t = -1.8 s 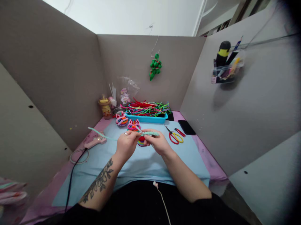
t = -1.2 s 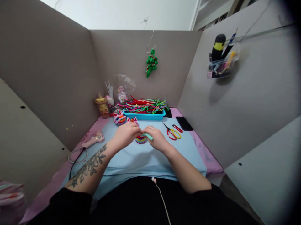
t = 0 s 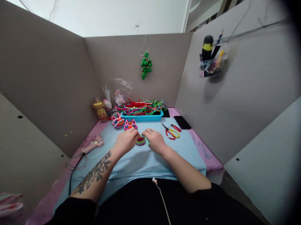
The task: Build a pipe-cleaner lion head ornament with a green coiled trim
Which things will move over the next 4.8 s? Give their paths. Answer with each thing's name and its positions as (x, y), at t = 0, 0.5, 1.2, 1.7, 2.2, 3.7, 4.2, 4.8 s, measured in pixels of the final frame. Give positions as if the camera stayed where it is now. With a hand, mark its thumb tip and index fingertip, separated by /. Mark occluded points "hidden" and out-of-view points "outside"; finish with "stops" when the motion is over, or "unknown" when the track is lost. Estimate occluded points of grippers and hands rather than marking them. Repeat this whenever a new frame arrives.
mint green pipe cleaner: (146, 139) (147, 140) (143, 135) (140, 135) (136, 137) (131, 139) (137, 142) (139, 142)
thin white stick: hidden hidden hidden hidden (142, 134) (144, 145) hidden hidden
left hand: (138, 136)/(138, 137) (140, 138)/(138, 141) (137, 132)/(136, 137) (132, 132)/(134, 135) (129, 131)/(131, 133) (125, 130)/(125, 133) (131, 133)/(132, 137) (135, 137)/(136, 136)
right hand: (146, 138)/(142, 136) (147, 140)/(142, 140) (142, 136)/(140, 133) (143, 136)/(141, 135) (137, 142)/(136, 139) (140, 134)/(140, 138) (135, 138)/(135, 141) (135, 136)/(137, 142)

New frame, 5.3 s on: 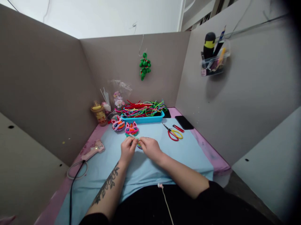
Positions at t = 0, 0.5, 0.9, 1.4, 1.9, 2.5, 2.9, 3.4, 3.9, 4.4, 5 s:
mint green pipe cleaner: (137, 139) (143, 146) (143, 147) (138, 139) (139, 138) (138, 138) (140, 138) (140, 138) (141, 142) (144, 142) (141, 137)
left hand: (137, 140)/(138, 144) (138, 141)/(137, 138) (138, 140)/(138, 142) (137, 139)/(138, 140) (138, 140)/(139, 142) (138, 139)/(138, 144) (137, 139)/(138, 140) (137, 141)/(138, 139) (139, 142)/(140, 143) (140, 141)/(138, 140) (137, 137)/(138, 142)
right hand: (139, 142)/(138, 144) (140, 141)/(140, 147) (139, 140)/(139, 145) (141, 139)/(140, 140) (142, 141)/(139, 138) (140, 142)/(138, 141) (144, 140)/(140, 136) (145, 139)/(140, 136) (147, 140)/(142, 142) (147, 140)/(142, 141) (147, 138)/(142, 137)

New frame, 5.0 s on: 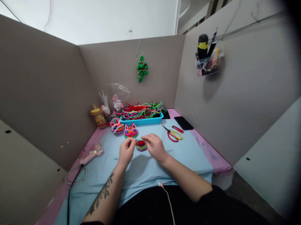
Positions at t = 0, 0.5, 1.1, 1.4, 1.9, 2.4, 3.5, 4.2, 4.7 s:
mint green pipe cleaner: (139, 139) (141, 140) (142, 146) (141, 145) (141, 138) (139, 139) (140, 141) (138, 138) (143, 141)
thin white stick: hidden hidden hidden hidden hidden hidden (152, 139) (145, 137) (149, 142)
left hand: (136, 139)/(136, 144) (139, 144)/(137, 143) (139, 146)/(139, 148) (139, 144)/(136, 150) (139, 140)/(138, 139) (135, 139)/(135, 144) (139, 139)/(139, 142) (135, 139)/(135, 141) (140, 143)/(140, 143)
right hand: (146, 140)/(141, 139) (147, 140)/(142, 138) (148, 142)/(142, 144) (147, 141)/(143, 143) (148, 137)/(143, 136) (147, 140)/(142, 139) (146, 140)/(146, 136) (144, 142)/(146, 133) (148, 142)/(145, 142)

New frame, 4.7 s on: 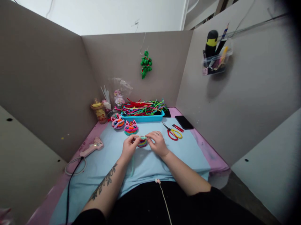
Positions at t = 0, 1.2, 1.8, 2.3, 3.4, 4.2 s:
right hand: (147, 138)/(145, 138) (146, 140)/(144, 139) (144, 141)/(144, 141) (146, 140)/(145, 139) (142, 143)/(143, 136) (144, 140)/(145, 140)

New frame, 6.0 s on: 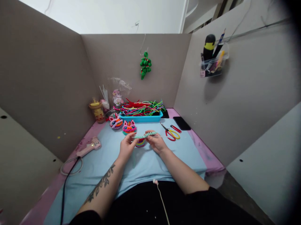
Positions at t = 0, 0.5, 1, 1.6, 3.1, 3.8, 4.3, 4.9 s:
mint green pipe cleaner: (145, 136) (142, 139) (138, 139) (137, 137) (140, 140) stops
left hand: (138, 139)/(136, 134) (142, 142)/(142, 138) (140, 141)/(140, 139) (136, 138)/(137, 136) (140, 142)/(140, 139) (139, 141)/(140, 139) (140, 141)/(140, 141) (140, 142)/(138, 138)
right hand: (148, 137)/(148, 133) (146, 136)/(150, 135) (154, 131)/(157, 130) (158, 133)/(155, 128) (143, 139)/(142, 140) (142, 141)/(141, 141) (142, 141)/(141, 141) (142, 142)/(140, 139)

